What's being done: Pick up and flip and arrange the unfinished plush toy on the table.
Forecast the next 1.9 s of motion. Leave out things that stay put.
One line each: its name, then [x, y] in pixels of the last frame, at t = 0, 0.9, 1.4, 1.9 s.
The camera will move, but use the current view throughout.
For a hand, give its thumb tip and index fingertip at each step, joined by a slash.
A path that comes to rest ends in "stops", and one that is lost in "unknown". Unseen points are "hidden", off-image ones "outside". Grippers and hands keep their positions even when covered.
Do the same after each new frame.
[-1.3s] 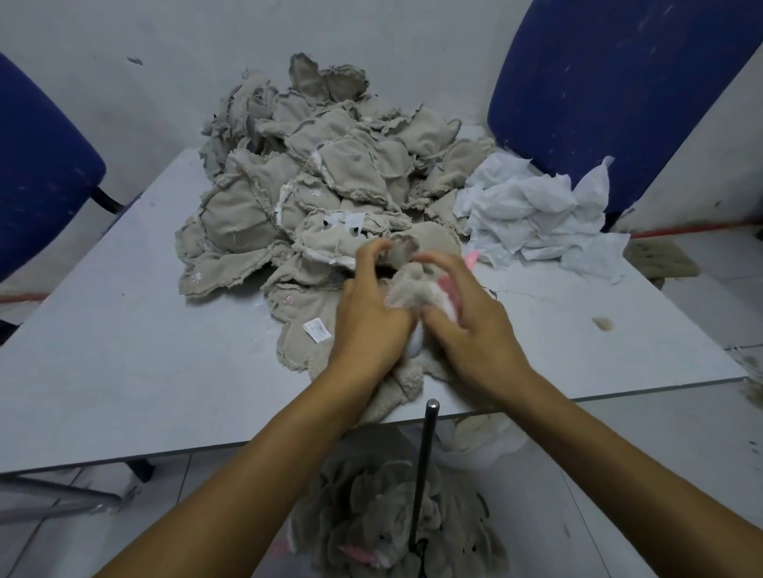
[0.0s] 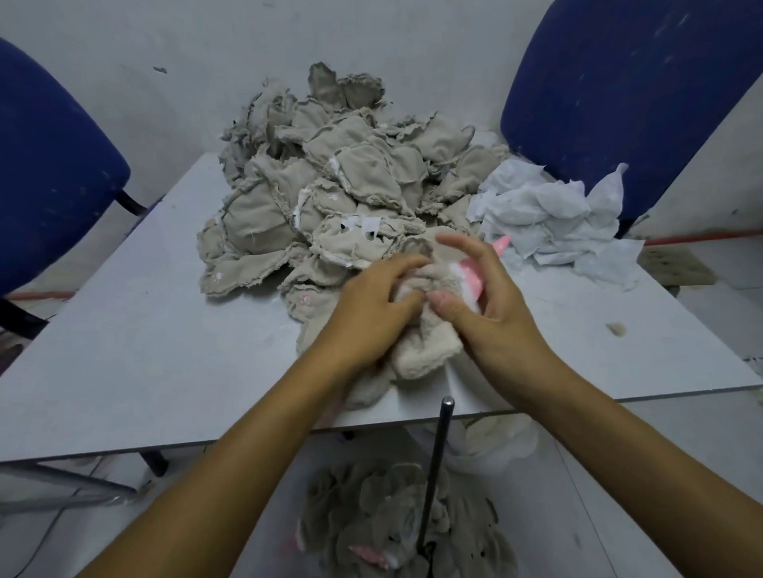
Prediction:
grey plush toy with pink hat: [427, 312] [437, 274] [441, 255] [431, 247]
left hand: [418, 293]/[429, 258] [422, 270]/[413, 197] [447, 267]/[425, 247] [398, 245]/[396, 214]
right hand: [430, 297]/[433, 243] [441, 280]/[450, 204] [471, 234]/[471, 227] [466, 221]/[458, 201]

